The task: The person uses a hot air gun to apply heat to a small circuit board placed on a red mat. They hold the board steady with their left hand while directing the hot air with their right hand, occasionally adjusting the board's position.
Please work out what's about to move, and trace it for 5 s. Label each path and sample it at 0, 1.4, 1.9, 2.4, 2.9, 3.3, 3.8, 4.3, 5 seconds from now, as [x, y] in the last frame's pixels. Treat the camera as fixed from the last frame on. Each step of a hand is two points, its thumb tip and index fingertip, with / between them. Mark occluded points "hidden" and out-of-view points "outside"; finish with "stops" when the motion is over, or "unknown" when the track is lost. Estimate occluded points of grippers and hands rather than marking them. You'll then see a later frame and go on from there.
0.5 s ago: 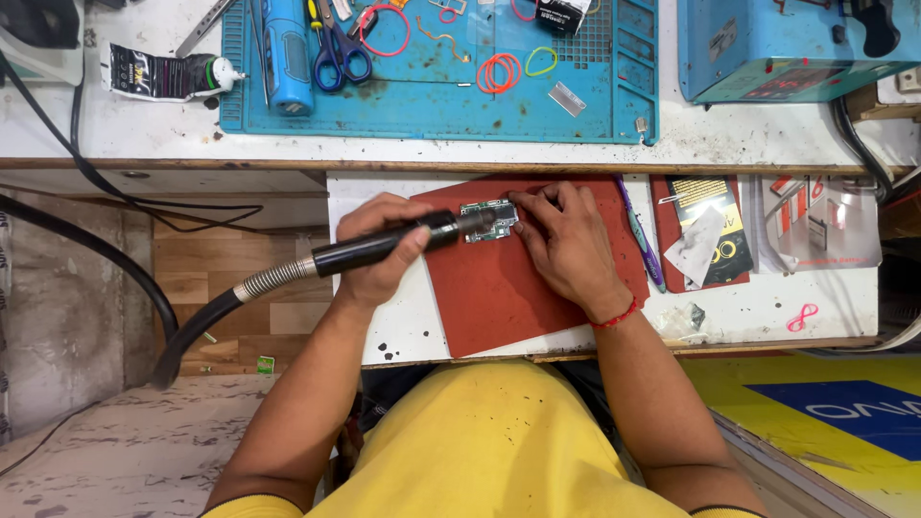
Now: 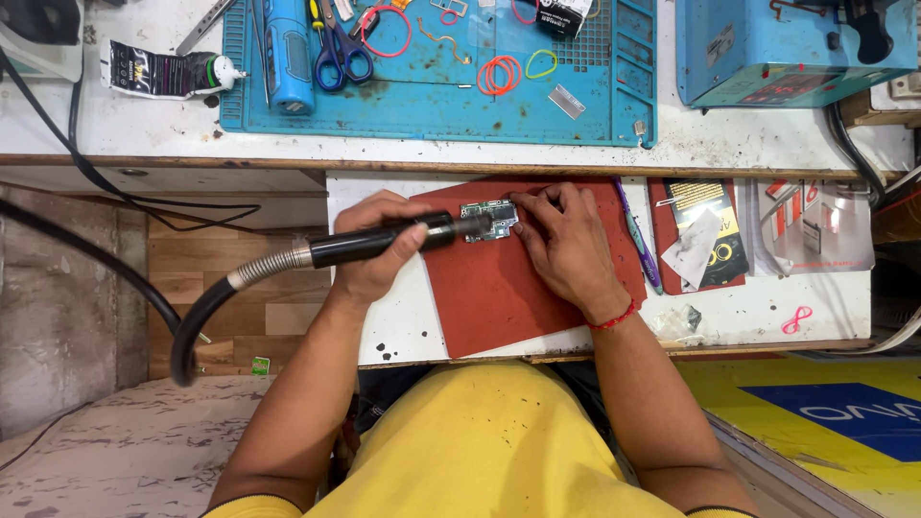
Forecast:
black hot air gun: [389, 239] [389, 241] [390, 237] [391, 236] [400, 244] [392, 234] [394, 242] [394, 246] [240, 205]
left hand: [424, 231]/[424, 213] [425, 232]/[425, 214] [424, 227]/[424, 206] [429, 230]/[427, 204] [435, 243]/[436, 217] [428, 226]/[426, 204] [433, 240]/[432, 216] [433, 239]/[428, 212] [184, 255]/[199, 222]
right hand: [518, 227]/[513, 196] [522, 220]/[520, 192] [521, 225]/[518, 195] [520, 227]/[517, 196] [519, 228]/[514, 198] [517, 230]/[514, 196] [518, 229]/[513, 196] [503, 243]/[515, 193] [538, 251]/[585, 188]

